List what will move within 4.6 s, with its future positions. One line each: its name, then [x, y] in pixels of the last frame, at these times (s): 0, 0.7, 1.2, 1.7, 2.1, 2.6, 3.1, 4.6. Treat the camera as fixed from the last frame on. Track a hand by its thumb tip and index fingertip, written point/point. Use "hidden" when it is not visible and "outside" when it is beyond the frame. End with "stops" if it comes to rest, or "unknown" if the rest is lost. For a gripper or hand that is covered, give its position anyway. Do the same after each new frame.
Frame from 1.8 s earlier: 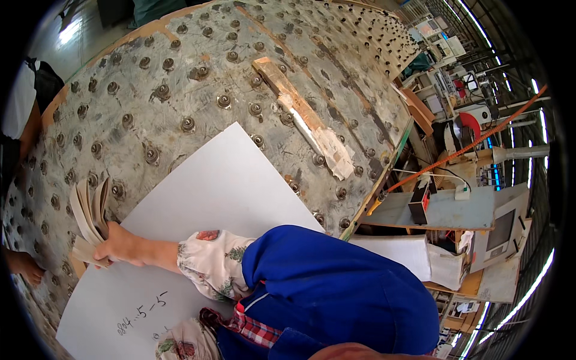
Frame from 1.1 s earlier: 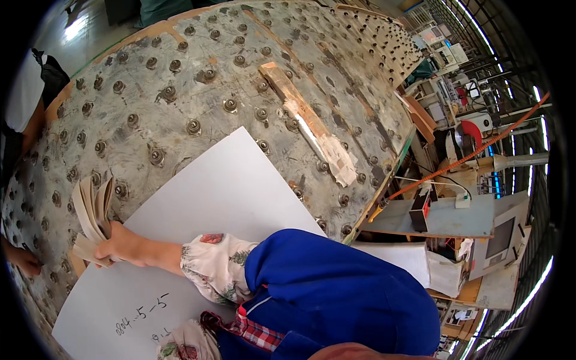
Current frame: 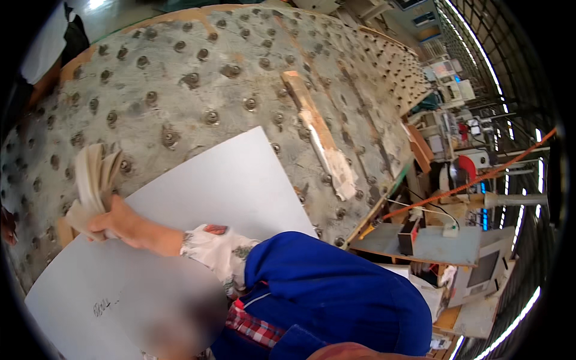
bundle of beige edge banding strips: [94, 192] [100, 173] [97, 171] [99, 168] [104, 167] [102, 179] [97, 189] [91, 196]
right hand: [90, 226]/[91, 211] [99, 213]/[87, 179] [86, 204]/[79, 173] [82, 203]/[74, 179] [88, 198]/[82, 176] [98, 214]/[92, 205] [96, 220]/[90, 211] [93, 225]/[87, 219]

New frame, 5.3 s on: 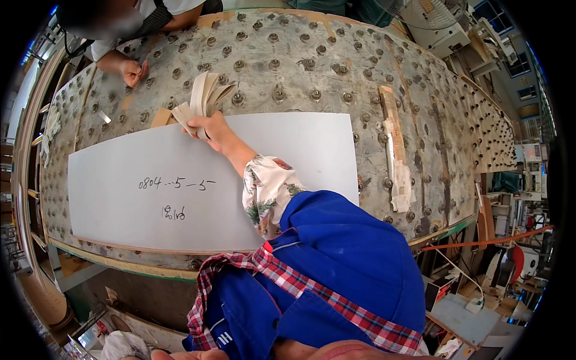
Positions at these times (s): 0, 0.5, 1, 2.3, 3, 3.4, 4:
bundle of beige edge banding strips: [201, 103] [200, 104] [205, 104] [205, 104] [207, 103] [205, 103] [213, 96]
left hand: outside [190, 355]/outside outside [125, 255]/[105, 262] [132, 248]/[105, 256] [135, 236]/[120, 239] [144, 227]/[134, 229]
right hand: [190, 121]/[187, 118] [190, 121]/[187, 118] [196, 122]/[193, 118] [200, 113]/[198, 112] [200, 112]/[197, 112] [202, 118]/[201, 115] [210, 108]/[205, 108]

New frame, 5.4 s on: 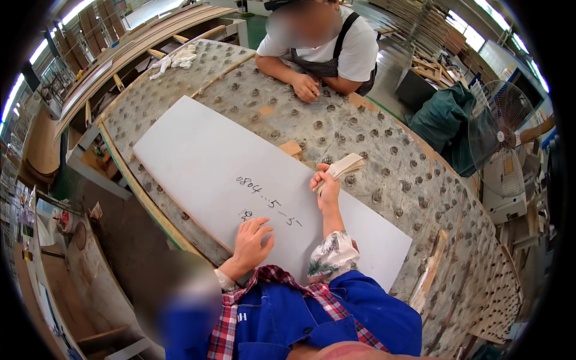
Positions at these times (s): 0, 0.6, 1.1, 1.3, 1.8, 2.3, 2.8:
left hand: [269, 234]/[270, 230] [318, 284]/[308, 271] outside outside outside outside outside

